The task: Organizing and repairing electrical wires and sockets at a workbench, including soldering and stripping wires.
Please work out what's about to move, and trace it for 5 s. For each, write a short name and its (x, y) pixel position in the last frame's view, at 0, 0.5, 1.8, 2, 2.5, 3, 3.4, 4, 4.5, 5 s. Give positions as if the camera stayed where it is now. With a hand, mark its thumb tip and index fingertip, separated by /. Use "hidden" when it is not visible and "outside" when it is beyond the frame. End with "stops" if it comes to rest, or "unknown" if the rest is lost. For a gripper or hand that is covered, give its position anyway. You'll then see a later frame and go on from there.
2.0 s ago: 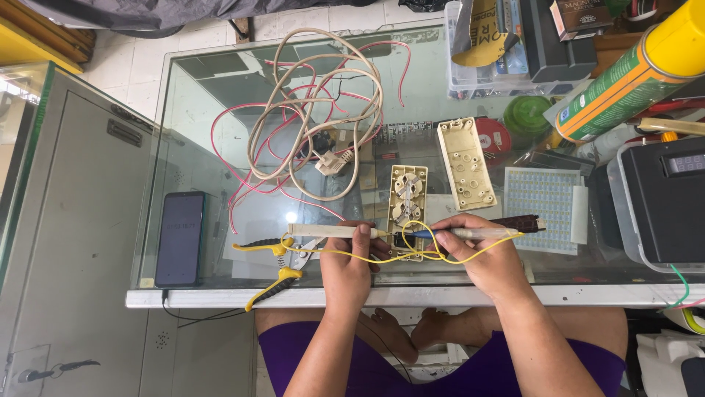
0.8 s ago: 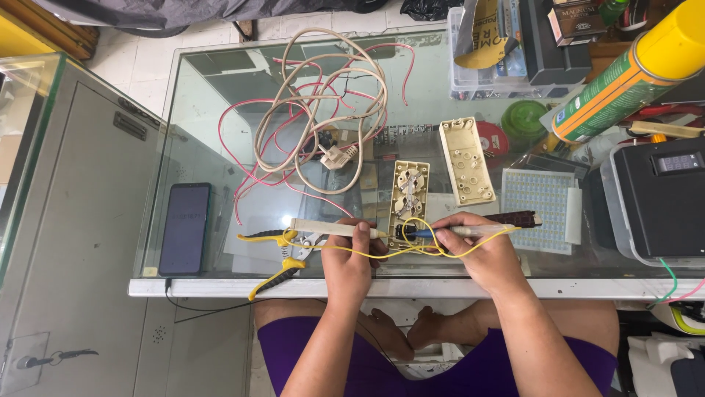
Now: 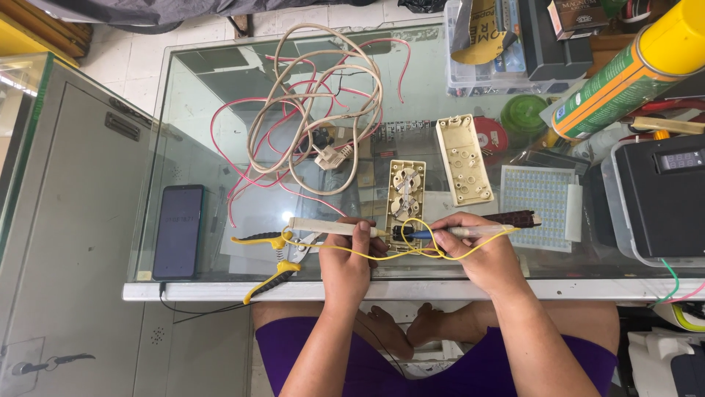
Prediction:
cream two-socket power strip with red switch: (405, 206) (405, 206) (403, 209) (407, 203) (420, 244) (420, 243) (419, 243) (421, 244) (421, 243) (412, 224)
white tester probe with yellow lead: (335, 227) (333, 227) (390, 264) (401, 247) (356, 298) (366, 293) (367, 291) (368, 292) (375, 294) (357, 277)
blue and clear tester probe with yellow lead: (460, 232) (460, 231) (502, 282) (514, 297) (471, 256) (470, 260) (469, 260) (467, 261) (465, 259) (491, 255)
left hand: (361, 224)/(374, 228) (361, 224)/(373, 229) (412, 250)/(388, 229) (420, 251)/(391, 218) (386, 282)/(384, 256) (403, 287)/(389, 255) (397, 287)/(390, 251) (390, 291)/(388, 252) (394, 289)/(389, 249) (398, 269)/(369, 233)
right hand: (428, 237)/(428, 229) (429, 236)/(428, 228) (485, 268)/(483, 288) (495, 276)/(485, 296) (445, 253)/(445, 260) (434, 260)/(432, 257) (433, 260)/(430, 255) (433, 260)/(429, 254) (436, 258)/(437, 263) (463, 249)/(447, 242)

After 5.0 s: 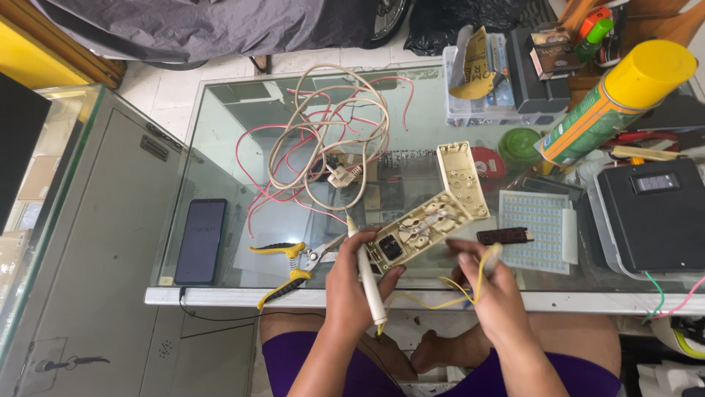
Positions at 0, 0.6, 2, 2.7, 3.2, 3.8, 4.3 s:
white tester probe with yellow lead: (367, 277) (379, 272) (387, 315) (341, 287) (352, 287) (360, 287) (359, 291)
blue and clear tester probe with yellow lead: (488, 262) (532, 327) (481, 303) (446, 256) (438, 262) stops
left hand: (403, 271)/(378, 238) (396, 267)/(382, 240) (421, 290)/(422, 285) (362, 260)/(362, 248) (371, 260)/(369, 252) (380, 261)/(377, 252) (378, 263)/(374, 253)
right hand: (463, 257)/(448, 251) (493, 342)/(490, 290) (454, 310)/(449, 292) (424, 261)/(418, 240) (418, 264)/(410, 246) stops

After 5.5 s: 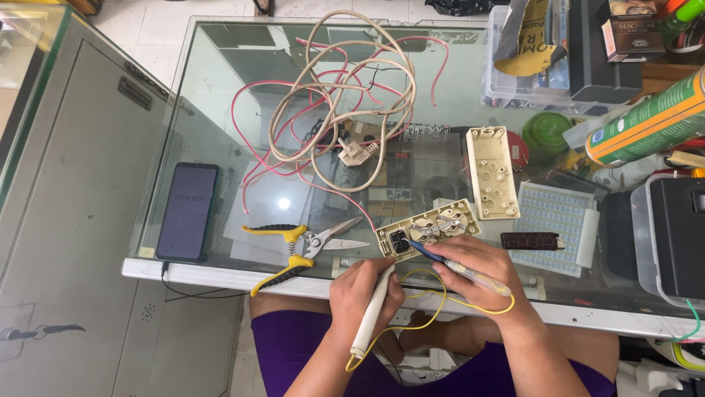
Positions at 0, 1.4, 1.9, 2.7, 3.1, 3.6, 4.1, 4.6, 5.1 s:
white tester probe with yellow lead: (373, 307) (383, 309) (385, 307) (387, 307) (388, 306) (367, 284) stops
blue and clear tester probe with yellow lead: (458, 269) (455, 270) (453, 266) (451, 263) (451, 258) stops
left hand: (393, 275)/(389, 265) (396, 273)/(392, 262) (401, 270)/(393, 260) (398, 269)/(393, 260) (399, 268)/(394, 258) (389, 259)/(384, 243) stops
right hand: (433, 266)/(427, 248) (430, 266)/(424, 248) (430, 263)/(424, 246) (427, 260)/(422, 238) (425, 260)/(421, 235) (422, 257)/(420, 235) stops

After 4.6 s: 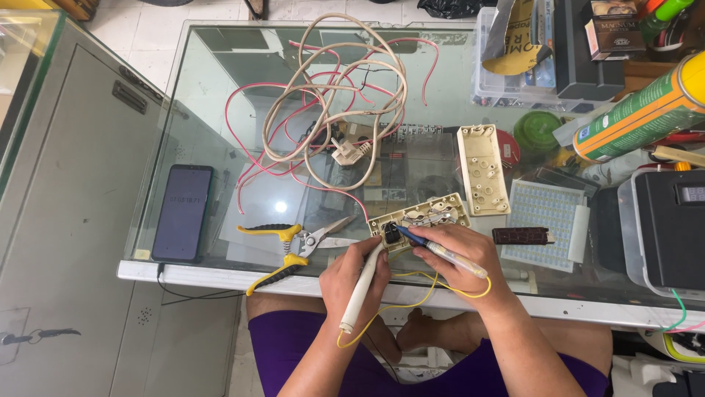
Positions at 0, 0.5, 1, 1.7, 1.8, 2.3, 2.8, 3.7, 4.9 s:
cream two-socket power strip with red switch: (419, 224) (419, 224) (419, 224) (427, 225) (421, 219) (436, 241) (432, 247) (423, 246) (419, 240)
white tester probe with yellow lead: (362, 285) (362, 286) (363, 284) (382, 262) (366, 261) (352, 276) (358, 273) (354, 266) (379, 271)
blue and clear tester probe with yellow lead: (441, 251) (440, 252) (440, 252) (478, 270) (520, 275) (520, 273) (513, 274) (505, 277) hidden
left hand: (381, 256)/(375, 242) (382, 256)/(376, 242) (383, 255)/(376, 242) (403, 261)/(396, 223) (397, 256)/(381, 215) (388, 251)/(384, 235) (389, 255)/(378, 226) (380, 249)/(370, 230) (391, 269)/(386, 233)
right hand: (414, 251)/(412, 231) (414, 251)/(412, 231) (414, 251)/(412, 231) (455, 266)/(447, 248) (495, 264)/(480, 256) (492, 247)/(505, 215) (485, 256)/(495, 226) (477, 260)/(486, 234) (509, 279)/(497, 256)

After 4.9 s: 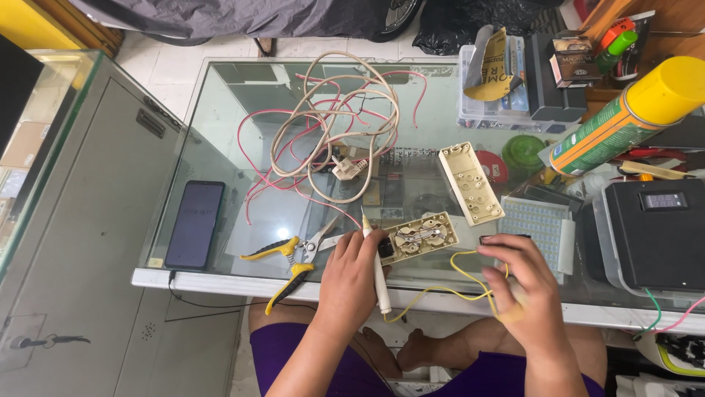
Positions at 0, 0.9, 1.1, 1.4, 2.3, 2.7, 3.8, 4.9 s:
white tester probe with yellow lead: (376, 268) (355, 291) (356, 292) (356, 293) (356, 294) (358, 294) (361, 308) (357, 307)
blue and clear tester probe with yellow lead: hidden (433, 267) (431, 266) (429, 264) (433, 247) (433, 249) (436, 263) (441, 267)
left hand: (387, 267)/(381, 234) (368, 267)/(364, 249) (370, 267)/(365, 249) (371, 268)/(366, 251) (371, 269)/(366, 253) (372, 270)/(368, 254) (376, 282)/(375, 264) (373, 281)/(375, 264)
right hand: (490, 269)/(480, 251) (410, 269)/(406, 247) (409, 267)/(405, 247) (406, 267)/(403, 245) (407, 255)/(405, 235) (407, 253)/(406, 236) (412, 262)/(409, 248) (417, 264)/(414, 255)

